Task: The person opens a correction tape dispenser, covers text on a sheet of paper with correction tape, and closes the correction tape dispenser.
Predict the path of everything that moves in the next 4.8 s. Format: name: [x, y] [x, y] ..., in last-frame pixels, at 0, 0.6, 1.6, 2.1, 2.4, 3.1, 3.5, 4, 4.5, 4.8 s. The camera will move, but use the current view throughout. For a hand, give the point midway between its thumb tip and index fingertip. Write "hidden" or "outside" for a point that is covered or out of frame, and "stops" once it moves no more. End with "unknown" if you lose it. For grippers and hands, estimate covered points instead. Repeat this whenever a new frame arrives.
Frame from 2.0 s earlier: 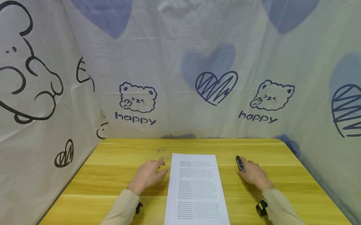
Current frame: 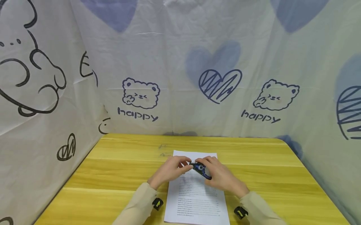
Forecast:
small dark dispenser cap: [192, 164] [187, 166] [189, 170] [188, 172] [188, 170] [185, 171] [183, 171] [179, 168] [176, 165] [172, 164]
left hand: [191, 162] [193, 167] [194, 172] [193, 172] [193, 172] [189, 171] [187, 171] [182, 168] [181, 164] [177, 163]
right hand: [199, 166] [194, 166] [193, 172] [192, 172] [192, 171] [199, 169] [200, 166] [199, 166] [200, 165] [199, 163]

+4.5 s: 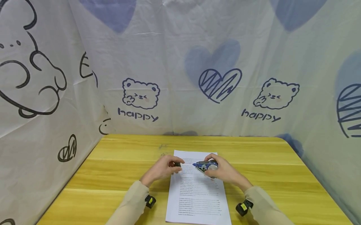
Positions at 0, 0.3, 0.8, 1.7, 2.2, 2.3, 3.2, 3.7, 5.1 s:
blue and black correction tape dispenser: [206, 166] [205, 164] [204, 160] [198, 154] stops
right hand: [201, 164] [200, 162] [199, 158] [193, 153] [193, 152] [193, 152] [195, 148] [194, 152] [193, 152]

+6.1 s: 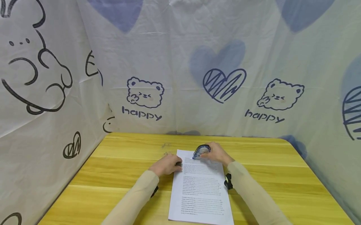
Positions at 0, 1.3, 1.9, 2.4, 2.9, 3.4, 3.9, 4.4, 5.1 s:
blue and black correction tape dispenser: [202, 151] [204, 151] [205, 151] [206, 151] [206, 151] [208, 151] [209, 152] stops
right hand: [198, 152] [200, 152] [201, 152] [201, 152] [202, 152] [203, 152] [205, 152] stops

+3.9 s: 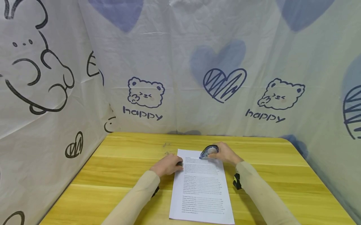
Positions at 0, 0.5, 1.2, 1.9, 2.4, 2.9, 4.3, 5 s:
blue and black correction tape dispenser: [209, 151] [210, 151] [212, 151] [213, 152] [214, 151] [214, 152] [216, 152] [217, 151]
right hand: [205, 152] [206, 152] [208, 153] [209, 153] [209, 152] [210, 153] [212, 152] [213, 151]

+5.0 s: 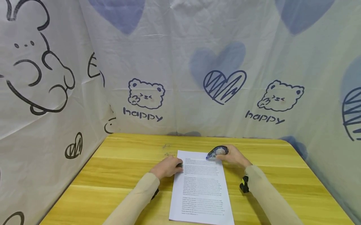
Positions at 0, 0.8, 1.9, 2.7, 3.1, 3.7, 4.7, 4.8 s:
blue and black correction tape dispenser: [217, 152] [217, 152] [209, 153] [201, 157] stops
right hand: [213, 152] [212, 154] [205, 154] [197, 157] stops

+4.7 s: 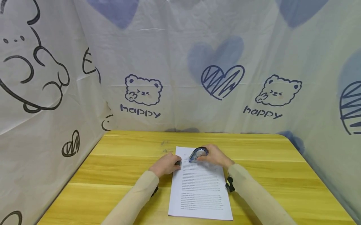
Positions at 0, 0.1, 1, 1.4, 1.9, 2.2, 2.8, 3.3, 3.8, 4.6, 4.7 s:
blue and black correction tape dispenser: [199, 154] [199, 154] [200, 154] [200, 154] [202, 154] [203, 154] [205, 155] [206, 155] [207, 155] [210, 155] [211, 155]
right hand: [194, 155] [194, 155] [196, 154] [197, 154] [199, 154] [199, 155] [201, 155] [202, 155] [203, 155] [206, 155] [206, 155]

